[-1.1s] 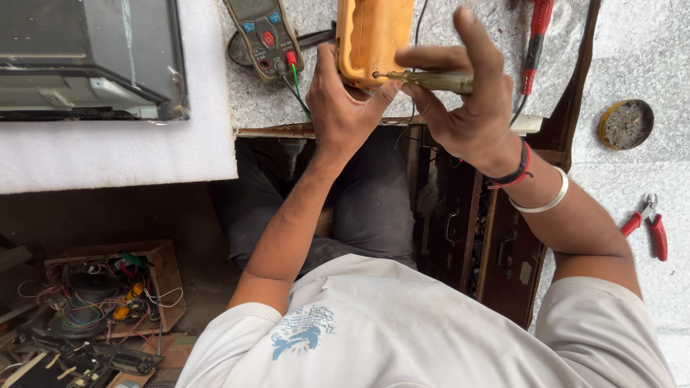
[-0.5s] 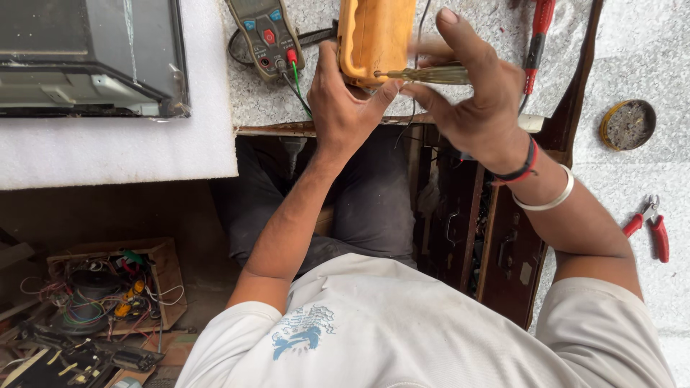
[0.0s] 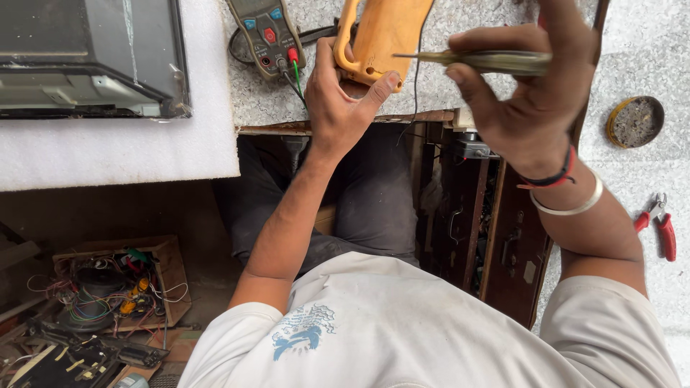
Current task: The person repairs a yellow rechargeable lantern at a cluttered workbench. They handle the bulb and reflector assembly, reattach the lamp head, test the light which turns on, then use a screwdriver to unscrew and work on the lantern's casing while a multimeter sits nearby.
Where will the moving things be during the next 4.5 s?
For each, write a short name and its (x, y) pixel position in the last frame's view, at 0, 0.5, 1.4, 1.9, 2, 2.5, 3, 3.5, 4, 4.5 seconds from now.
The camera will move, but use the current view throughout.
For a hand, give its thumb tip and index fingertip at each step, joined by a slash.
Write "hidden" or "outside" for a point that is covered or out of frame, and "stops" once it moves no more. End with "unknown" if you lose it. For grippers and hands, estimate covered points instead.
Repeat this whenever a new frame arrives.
translucent yellow-green screwdriver: (474, 60) (437, 85) (439, 71) (432, 75) (433, 74) (432, 74) (430, 76) (432, 75) (426, 78) (436, 76)
left hand: (395, 75)/(353, 56) (390, 78)/(354, 55) (406, 80)/(365, 48) stops
right hand: (454, 65)/outside (418, 81)/(477, 25) (422, 66)/(474, 11) (414, 75)/(454, 24) (416, 71)/(462, 20) (415, 71)/(462, 20) (414, 74)/(456, 29) (411, 78)/(451, 25) (403, 86)/(442, 26) (403, 79)/(459, 16)

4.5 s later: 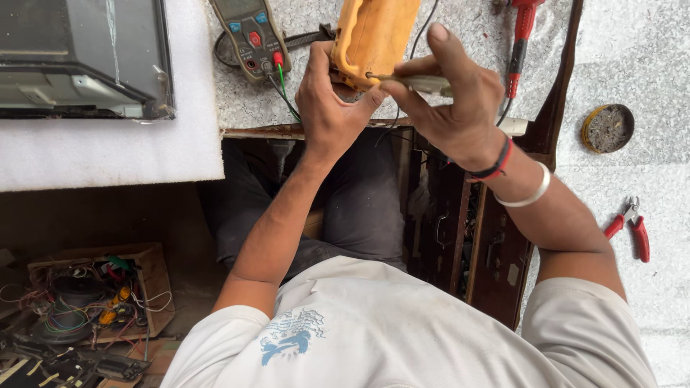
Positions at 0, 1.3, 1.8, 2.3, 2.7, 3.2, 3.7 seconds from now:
yellow rechargeable lantern: (376, 39) (373, 37) (363, 28) (377, 10) (364, 14) (384, 27) (379, 30)
translucent yellow-green screwdriver: (418, 82) (416, 72) (540, 24) (532, 17) (527, 12) (510, 27) (432, 47)
left hand: (393, 85)/(347, 56) (392, 82)/(347, 50) (380, 61)/(335, 33) (380, 34)/(381, 4) (370, 39)/(340, 12) (360, 57)/(343, 20) (381, 63)/(349, 25)
right hand: (387, 85)/(438, 23) (390, 77)/(433, 15) (510, 30)/outside (681, 6)/outside (583, 1)/(573, 6) (533, 26)/(556, 10) (422, 47)/(448, 23)

